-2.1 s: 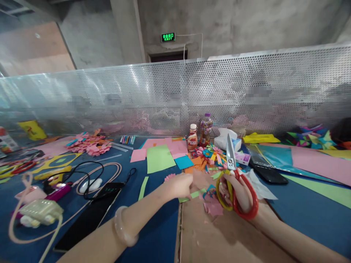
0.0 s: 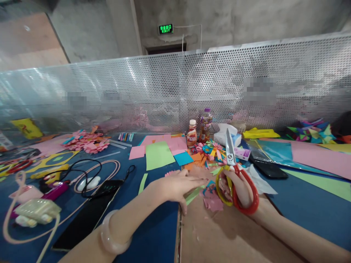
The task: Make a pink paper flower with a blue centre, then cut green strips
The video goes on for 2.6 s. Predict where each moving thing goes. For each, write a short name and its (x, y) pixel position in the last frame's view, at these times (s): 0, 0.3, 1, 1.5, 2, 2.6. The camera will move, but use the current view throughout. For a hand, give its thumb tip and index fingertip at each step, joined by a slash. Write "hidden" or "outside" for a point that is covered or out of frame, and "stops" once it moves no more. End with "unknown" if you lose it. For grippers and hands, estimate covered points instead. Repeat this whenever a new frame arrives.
narrow green paper strip: (193, 195) (194, 197) (198, 185) (203, 185) (205, 185) (204, 178)
left hand: (190, 212)/(208, 183) (189, 211)/(211, 183) (190, 195)/(204, 179) (193, 185)/(203, 177) (197, 187)/(199, 183) (199, 183)/(202, 183)

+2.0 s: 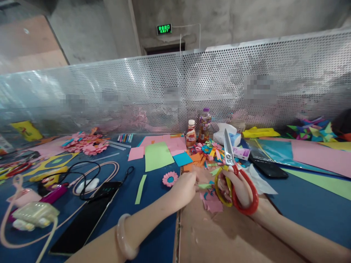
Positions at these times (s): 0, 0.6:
narrow green paper strip: (204, 186) (203, 178)

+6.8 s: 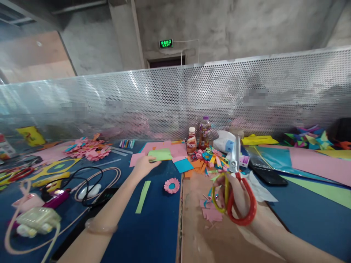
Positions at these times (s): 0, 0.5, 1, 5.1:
red and yellow scissors: (236, 178) (228, 179) (222, 181) (210, 186)
light green paper sheet: (160, 155) (164, 155) hidden (159, 141)

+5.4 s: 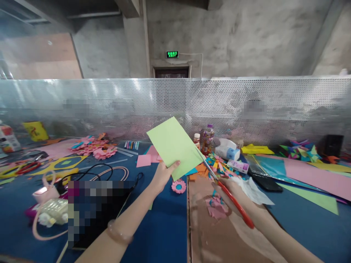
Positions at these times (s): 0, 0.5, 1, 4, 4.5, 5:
light green paper sheet: (174, 146) (174, 146) (171, 144) (176, 146) (176, 150) (179, 153)
left hand: (180, 161)/(180, 160) (178, 161)/(180, 161) (177, 160)/(178, 161) (184, 164)/(183, 168) (183, 166)/(182, 167) (187, 169)/(186, 171)
right hand: (213, 182)/(218, 191) (214, 184)/(220, 192) (213, 184)/(221, 193) (222, 188)/(216, 189) (220, 182)/(219, 188) unknown

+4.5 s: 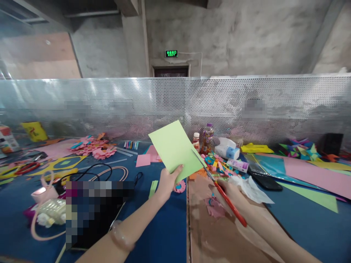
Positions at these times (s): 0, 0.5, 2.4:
light green paper sheet: (176, 150) (178, 152) (181, 163)
left hand: (183, 166)/(182, 166) (186, 168)/(186, 170) (176, 160)/(179, 159)

